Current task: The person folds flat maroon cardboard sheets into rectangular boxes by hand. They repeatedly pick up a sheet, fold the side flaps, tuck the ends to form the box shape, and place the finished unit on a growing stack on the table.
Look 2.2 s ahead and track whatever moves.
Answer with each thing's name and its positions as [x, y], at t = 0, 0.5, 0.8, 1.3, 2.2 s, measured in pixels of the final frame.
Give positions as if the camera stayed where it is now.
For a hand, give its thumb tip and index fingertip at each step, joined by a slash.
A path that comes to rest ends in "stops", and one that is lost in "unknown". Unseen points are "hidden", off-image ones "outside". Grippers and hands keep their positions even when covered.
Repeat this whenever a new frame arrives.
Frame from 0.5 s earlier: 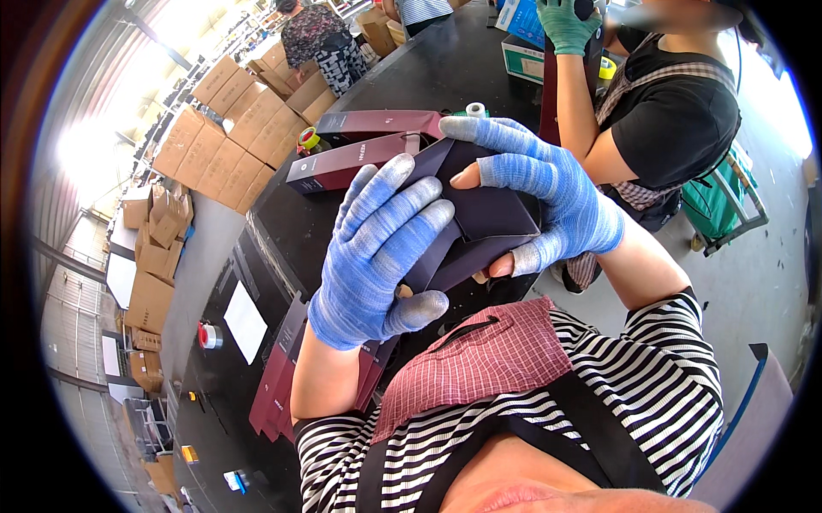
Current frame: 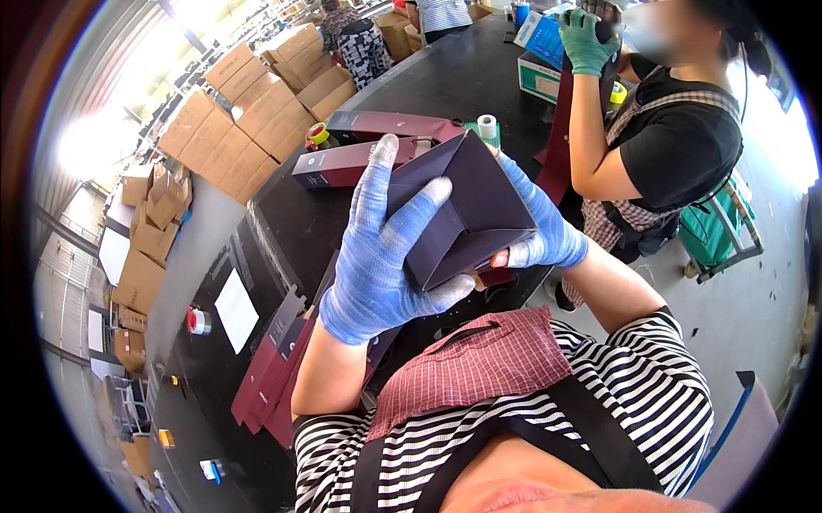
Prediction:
folded maroon cardboard box: [460, 212] [346, 243] [372, 221] [394, 110] [394, 110]
left hand: [472, 286]/[442, 178] [311, 264]/[322, 239] [319, 212]/[338, 203] [418, 250]/[413, 232] [393, 377]/[366, 365]
right hand: [497, 272]/[478, 142] [457, 286]/[439, 229] [483, 264]/[475, 238] [465, 94]/[472, 85] [410, 278]/[418, 271]

